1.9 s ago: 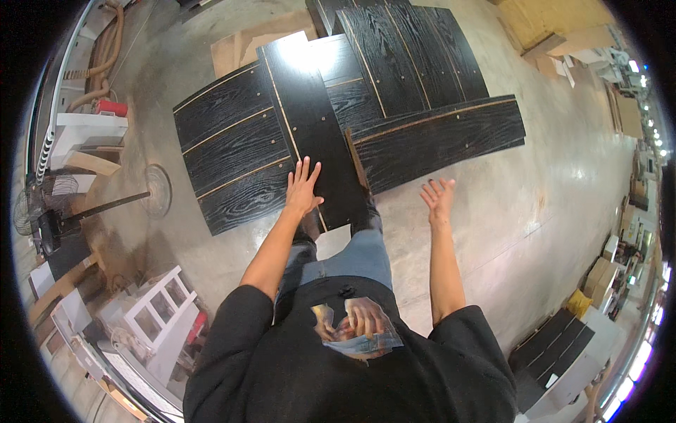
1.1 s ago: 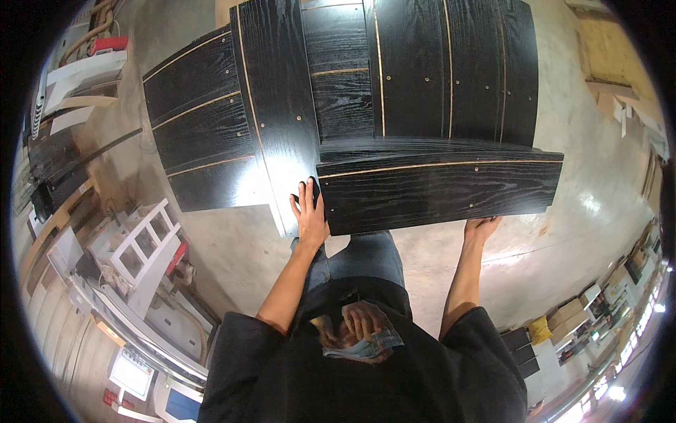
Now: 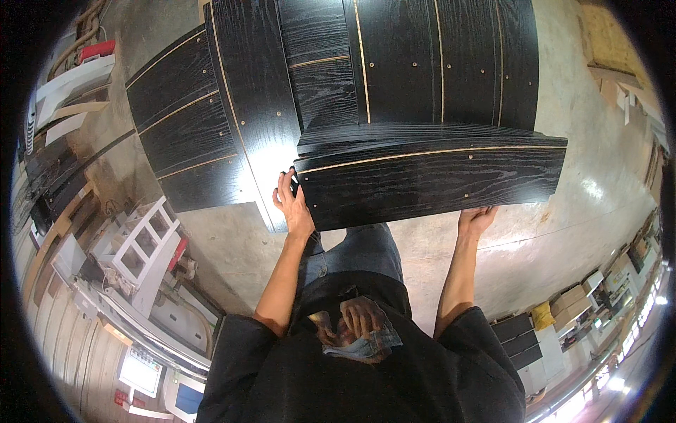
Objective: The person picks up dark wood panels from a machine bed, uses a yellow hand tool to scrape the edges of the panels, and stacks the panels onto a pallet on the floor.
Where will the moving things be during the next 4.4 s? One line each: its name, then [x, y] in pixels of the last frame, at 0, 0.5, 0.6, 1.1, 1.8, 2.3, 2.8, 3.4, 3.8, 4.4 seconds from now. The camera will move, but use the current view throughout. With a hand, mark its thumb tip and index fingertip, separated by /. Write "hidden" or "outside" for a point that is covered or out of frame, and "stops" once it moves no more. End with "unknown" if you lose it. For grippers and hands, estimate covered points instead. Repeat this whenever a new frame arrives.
black wood-grain panel with groove: [435, 183] [437, 180] [438, 181] [440, 179] [443, 174] [444, 173] [440, 199] [179, 195] [173, 176] [193, 156]
stack of black wood panels: [433, 173] [434, 171] [434, 171] [435, 169] [435, 165] [436, 156] stops
left hand: [301, 201]/[305, 180] [309, 197]/[305, 176] [309, 196]/[305, 176] [309, 195]/[305, 175] [305, 199]/[302, 178] [292, 185]/[280, 166] [354, 216]/[336, 181] [230, 230]/[221, 216] [216, 206]/[209, 196] [227, 197]/[210, 184]
right hand: [497, 200]/[491, 185] [497, 199]/[492, 184] [497, 199]/[492, 183] [497, 197]/[492, 182] [494, 198]/[490, 182] [490, 202]/[477, 184] [404, 215]/[391, 205] [276, 204]/[284, 206] [254, 193]/[265, 185] [334, 199]/[357, 179]

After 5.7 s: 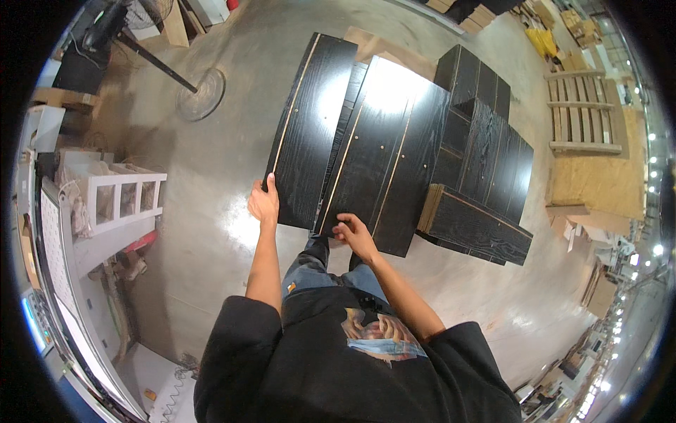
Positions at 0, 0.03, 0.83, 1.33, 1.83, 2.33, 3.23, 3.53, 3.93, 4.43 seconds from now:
black wood-grain panel with groove: [314, 125] [313, 125] [321, 133] [322, 135] [321, 133] [316, 135] [319, 129] [303, 135] [353, 131] [420, 151]
black wood-grain panel with groove: [414, 167] [414, 167] [414, 167] [414, 167] [414, 168] [413, 167] [413, 169] [420, 177] [475, 212] [489, 251]
left hand: [273, 175]/[263, 184] [273, 174]/[263, 183] [279, 179]/[265, 182] [281, 183]/[267, 183] [279, 184]/[264, 183] [278, 188]/[263, 185] [269, 173]/[264, 183] [253, 185]/[249, 196] [286, 183]/[289, 190] [336, 175]/[328, 190]
right hand: [341, 223]/[339, 219] [343, 229]/[342, 223] [390, 258]/[389, 255] [405, 249]/[414, 252] [405, 240]/[405, 248] [406, 240]/[404, 246] [405, 231]/[401, 236] [401, 237]/[396, 245] [430, 262]/[417, 266] [447, 261]/[435, 258]

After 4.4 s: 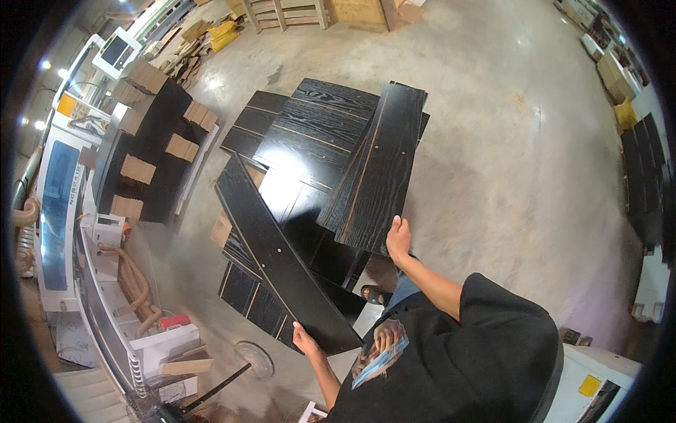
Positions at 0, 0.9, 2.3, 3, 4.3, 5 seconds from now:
black wood-grain panel with groove: [277, 257] [311, 228] [378, 161] [371, 172] hidden hidden
black wood-grain panel with groove: [386, 169] [382, 152] hidden hidden hidden hidden
black wood-grain panel with groove: [245, 257] [245, 257] [245, 257] [275, 282] [384, 153] [380, 157]
left hand: [294, 324]/[308, 328] [300, 305]/[308, 320] [334, 209]/[324, 211] [324, 322]/[335, 323] [331, 210]/[320, 217] [331, 206]/[323, 208]
right hand: [396, 217]/[396, 225] [369, 215]/[370, 224] [396, 184]/[407, 172] [344, 291]/[341, 278] [396, 184]/[405, 191] [362, 216]/[367, 224]

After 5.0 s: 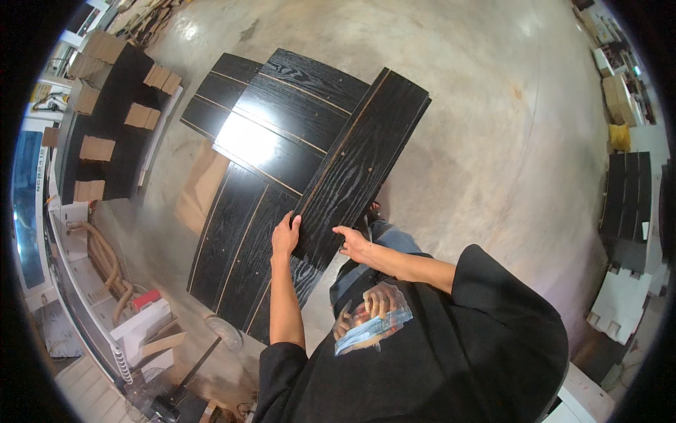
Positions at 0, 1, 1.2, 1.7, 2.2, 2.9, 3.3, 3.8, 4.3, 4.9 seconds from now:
black wood-grain panel with groove: [359, 167] [370, 147] [370, 142] [371, 143] [370, 151] [370, 150] [373, 158] [369, 161] [376, 150] [374, 142]
stack of black wood panels: [357, 170] [365, 156] [365, 150] [366, 149] [368, 155] [366, 148] [367, 155] [363, 158] [370, 148] [369, 139]
left hand: [299, 215]/[290, 211] [359, 105]/[349, 112] [361, 104]/[348, 112] [362, 107]/[348, 113] [332, 153]/[323, 159] [290, 218]/[270, 225] [293, 268]/[304, 270] [297, 267]/[300, 273] [393, 91]/[370, 91] [395, 85]/[377, 91]
right hand: [332, 228]/[336, 229] [378, 150]/[385, 165] [378, 150]/[387, 170] [370, 168]/[367, 181] [361, 184]/[357, 191] [427, 137]/[432, 136] [410, 92]/[409, 93] [417, 83]/[412, 93] [440, 104]/[419, 110] [438, 103]/[418, 105]

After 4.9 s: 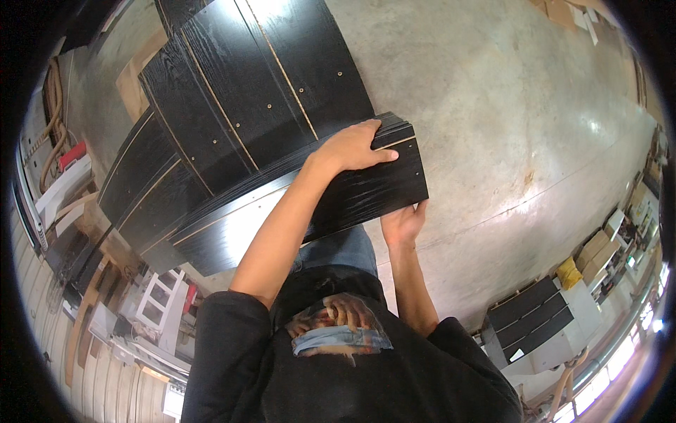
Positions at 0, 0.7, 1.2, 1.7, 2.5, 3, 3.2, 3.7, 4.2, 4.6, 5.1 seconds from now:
black wood-grain panel with groove: [312, 201] [312, 199] [316, 203] [274, 229] [246, 228] [236, 232] [234, 240] [265, 205] [283, 204] stops
stack of black wood panels: [307, 194] [309, 193] [312, 196] [271, 223] [248, 223] [242, 224] [242, 229] [274, 193] [291, 194] stops
left hand: [397, 152]/[377, 121] [384, 116]/[378, 115] [393, 137]/[389, 120] [309, 195]/[291, 165] [231, 247]/[230, 226] [227, 250]/[225, 228] [224, 256]/[231, 233] [206, 247]/[205, 239] [206, 239]/[211, 232] [189, 243]/[203, 228] [189, 236]/[207, 226]
right hand: [429, 195]/[407, 173] [417, 187]/[402, 169] [429, 199]/[405, 175] [457, 205]/[462, 189] [181, 209]/[205, 187] [182, 202]/[209, 181] [174, 200]/[199, 182] [432, 105]/[452, 91] [437, 136]/[432, 135] [450, 127]/[427, 136] [448, 120]/[421, 131]

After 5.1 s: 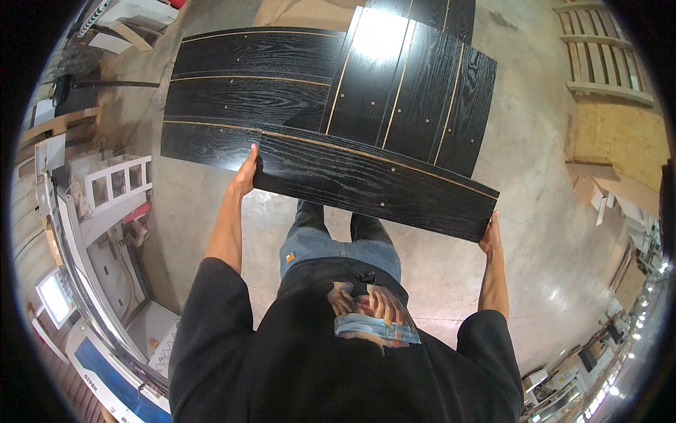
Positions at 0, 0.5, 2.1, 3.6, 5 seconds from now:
left hand: [254, 143]/[265, 154] [212, 191]/[230, 187] [111, 148]/[117, 149] outside unknown
right hand: [497, 209]/[473, 208] [503, 257]/[489, 250] [172, 151]/[176, 158] outside unknown

